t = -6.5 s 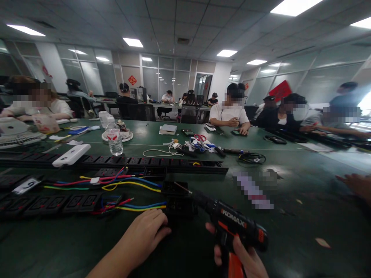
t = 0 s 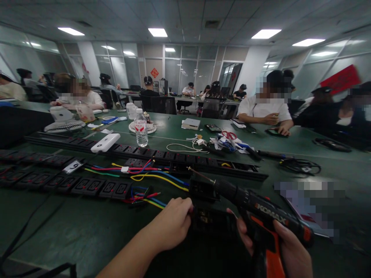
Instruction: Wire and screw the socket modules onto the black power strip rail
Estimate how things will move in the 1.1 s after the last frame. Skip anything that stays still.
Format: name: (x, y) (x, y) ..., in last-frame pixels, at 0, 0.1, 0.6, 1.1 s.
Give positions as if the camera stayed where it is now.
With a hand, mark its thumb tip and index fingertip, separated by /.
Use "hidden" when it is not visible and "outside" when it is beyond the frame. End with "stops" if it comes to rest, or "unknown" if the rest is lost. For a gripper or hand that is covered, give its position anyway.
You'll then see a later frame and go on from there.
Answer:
small screw: (190, 168) (189, 169) (183, 171) (186, 170)
left hand: (185, 216)/(191, 218) (185, 216)/(191, 217) (186, 215)/(195, 207) (186, 220)/(205, 213)

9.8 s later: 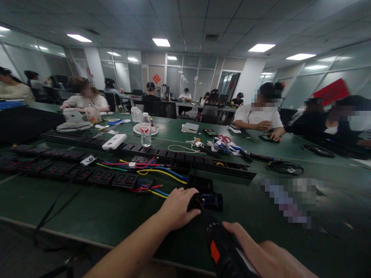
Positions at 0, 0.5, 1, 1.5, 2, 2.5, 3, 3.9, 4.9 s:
black and orange cordless drill: hidden hidden (226, 253) (222, 255) (220, 259) (219, 260) (218, 256) (220, 263) (215, 262)

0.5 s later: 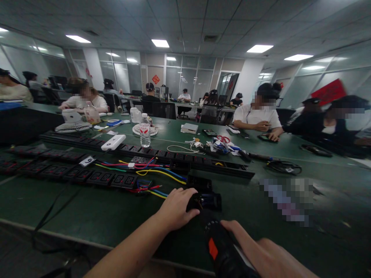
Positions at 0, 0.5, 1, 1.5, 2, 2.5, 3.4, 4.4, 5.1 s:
black and orange cordless drill: hidden (224, 251) (220, 253) (218, 257) (217, 258) (216, 255) (218, 262) (213, 260) (212, 256)

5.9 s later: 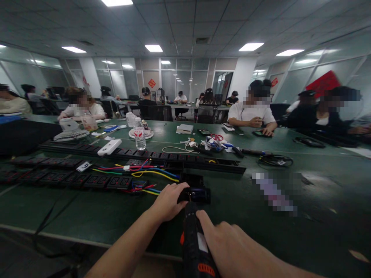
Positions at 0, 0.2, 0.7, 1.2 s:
right hand: (212, 274)/(197, 219) (211, 274)/(195, 216) outside/(196, 214) (215, 277)/(198, 222)

